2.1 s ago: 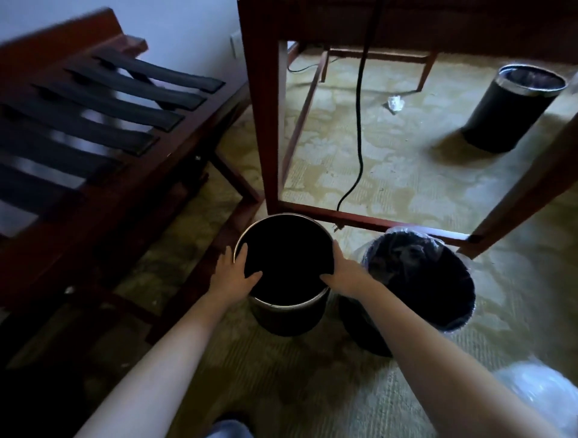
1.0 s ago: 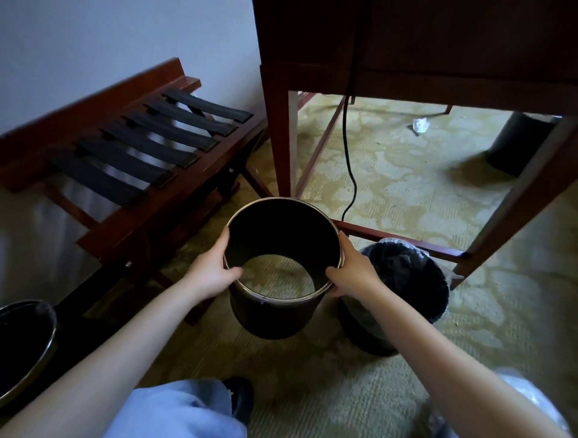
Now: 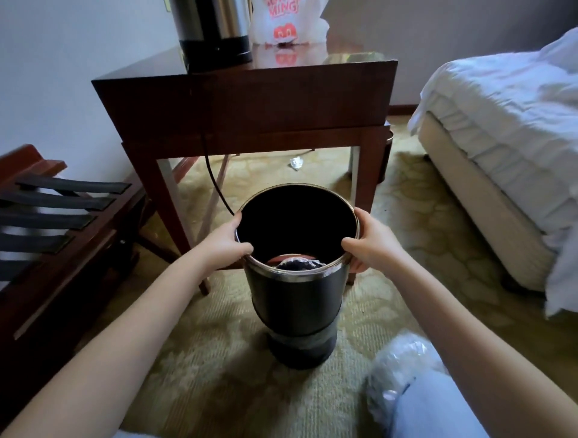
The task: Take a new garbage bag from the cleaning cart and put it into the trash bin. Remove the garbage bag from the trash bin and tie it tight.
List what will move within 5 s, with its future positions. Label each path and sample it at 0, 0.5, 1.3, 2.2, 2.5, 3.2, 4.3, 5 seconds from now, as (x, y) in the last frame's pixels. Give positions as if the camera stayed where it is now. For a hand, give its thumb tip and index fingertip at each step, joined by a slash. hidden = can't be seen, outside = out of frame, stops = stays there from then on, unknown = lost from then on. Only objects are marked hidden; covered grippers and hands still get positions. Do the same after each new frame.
black bin sleeve with chrome rim: (297, 259) (296, 264) (301, 304) (296, 297) (296, 297) (296, 297) hidden hidden
tied translucent garbage bag: (401, 372) (401, 372) (401, 372) (401, 372) (417, 374) (410, 372) hidden hidden
left hand: (250, 248)/(243, 208) (252, 253)/(254, 218) (277, 309)/(261, 277) (423, 369)/(422, 371) (420, 409)/(413, 392) (396, 328)/(406, 330) unknown
right hand: (348, 242)/(346, 207) (339, 248)/(340, 218) (335, 306)/(341, 285) (467, 409)/(467, 401) (447, 427)/(454, 408) (433, 368)/(439, 365) unknown

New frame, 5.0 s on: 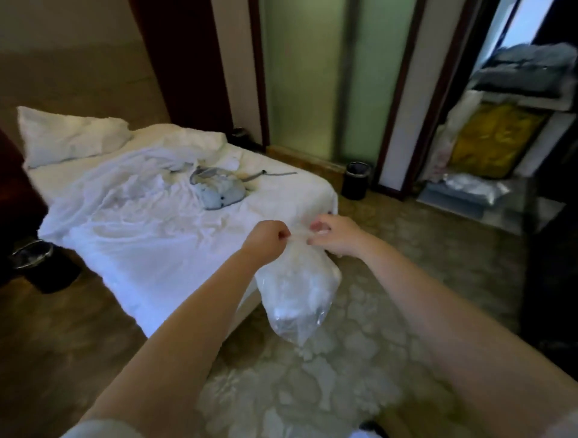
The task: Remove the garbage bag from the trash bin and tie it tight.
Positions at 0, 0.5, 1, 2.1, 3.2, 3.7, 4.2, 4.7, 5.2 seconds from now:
tied translucent garbage bag: (298, 287) (477, 235) (521, 180) (536, 79) (495, 95) (491, 100) (491, 99) (491, 99) hidden
left hand: (281, 236)/(286, 236) (472, 189)/(475, 192) (520, 165)/(522, 148) (531, 66)/(532, 66) (484, 95)/(481, 96) (480, 103)/(478, 107) (481, 75)/(479, 75) (458, 76)/(454, 74) (445, 112)/(437, 110)
right hand: (303, 239)/(307, 228) (481, 211)/(487, 205) (531, 158)/(537, 156) (552, 63)/(553, 63) (498, 96)/(493, 95) (490, 102)/(484, 106) (485, 80)/(483, 79) (466, 74)/(467, 71) (437, 106)/(436, 105)

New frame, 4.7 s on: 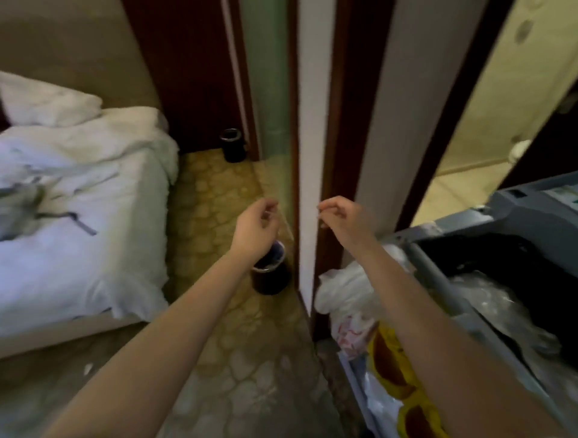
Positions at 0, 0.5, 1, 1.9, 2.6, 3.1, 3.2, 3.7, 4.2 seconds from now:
left hand: (273, 214)/(276, 202) outside outside outside outside outside outside outside outside
right hand: (323, 215)/(318, 211) (16, 294)/(5, 293) outside outside outside outside outside outside outside

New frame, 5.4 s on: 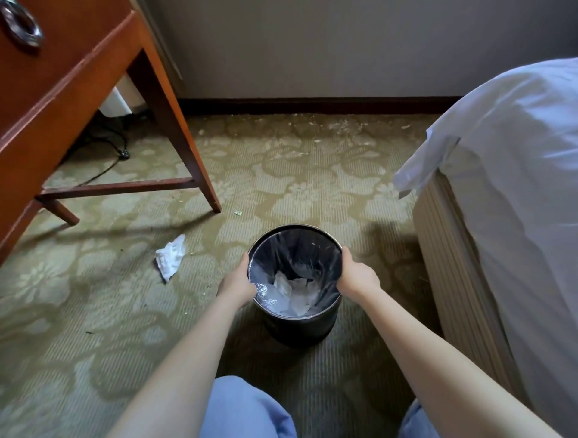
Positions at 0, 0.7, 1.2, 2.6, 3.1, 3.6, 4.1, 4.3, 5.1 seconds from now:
black bin sleeve with chrome rim: (296, 284) (298, 232) (312, 152) (328, 190) stops
clear garbage bag with tissues: (294, 277) (294, 277) (294, 277) (294, 277) (297, 287) (299, 289) (299, 281) (300, 271) (300, 272)
left hand: (249, 285)/(248, 249) (223, 193)/(229, 178) (245, 146)/(253, 122) (291, 230)/(274, 221) (259, 232)/(260, 239) (266, 234)/(258, 222) (266, 234)/(260, 242) (258, 219)/(256, 231) (266, 278)/(253, 251)
right hand: (341, 277)/(347, 243) (373, 185)/(372, 184) (390, 143)/(394, 108) (303, 226)/(309, 216) (319, 236)/(321, 241) (321, 229)/(328, 221) (315, 234)/(321, 236) (322, 217)/(333, 223) (337, 278)/(333, 265)

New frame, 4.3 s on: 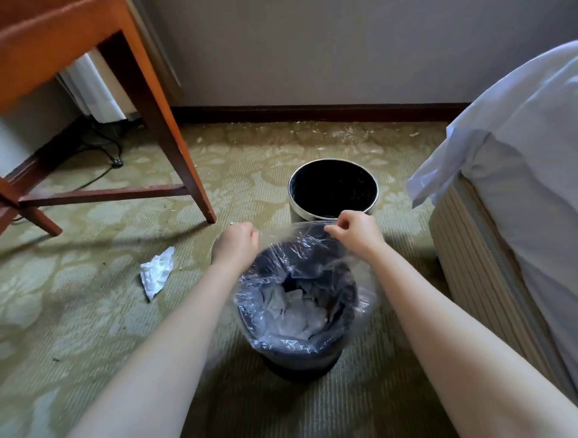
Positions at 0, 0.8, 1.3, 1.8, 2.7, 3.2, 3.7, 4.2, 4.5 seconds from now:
clear garbage bag with tissues: (300, 291) (300, 291) (304, 282) (302, 293) (293, 280) (291, 283) (301, 287) (303, 288) (309, 284)
left hand: (251, 227)/(248, 241) (258, 299)/(244, 266) (261, 225)/(267, 224) (278, 326)/(264, 308) (279, 235)/(278, 221) (273, 256)/(260, 247) (301, 266)/(283, 237) (269, 246)/(263, 244) (274, 259)/(268, 268)
right hand: (326, 226)/(339, 232) (346, 300)/(340, 284) (337, 220)/(341, 213) (345, 334)/(343, 308) (295, 287)/(294, 287) (310, 277)/(313, 202) (318, 257)/(314, 244) (352, 261)/(356, 266) (354, 241)/(366, 252)

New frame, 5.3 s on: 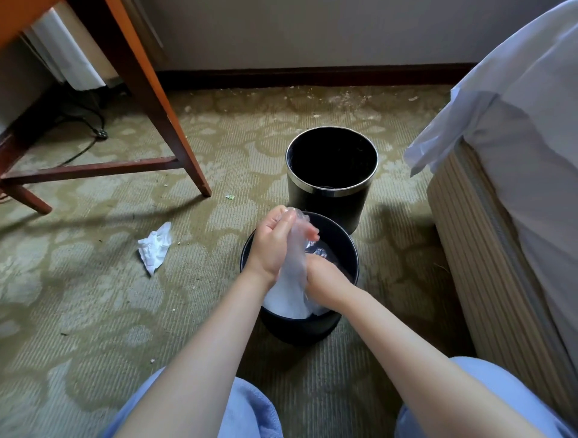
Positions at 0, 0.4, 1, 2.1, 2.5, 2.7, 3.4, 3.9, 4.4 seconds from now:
clear garbage bag with tissues: (293, 270) (306, 273) (315, 277) (326, 279) (322, 274) (319, 277) (302, 280) (311, 283) (312, 283)
left hand: (294, 211)/(306, 228) (307, 227)/(298, 229) (338, 256)/(329, 222) (334, 255)/(323, 225) (315, 240)/(316, 237) (311, 241)/(309, 237) (305, 246)/(319, 232) (326, 260)/(322, 244) (302, 242)/(307, 235)
right hand: (300, 274)/(297, 277) (329, 236)/(328, 244) (332, 224)/(331, 229) (329, 236)/(333, 241) (347, 216)/(347, 224) (342, 228)/(340, 238) (323, 255)/(325, 260) (329, 261)/(311, 229) (324, 258)/(336, 266)

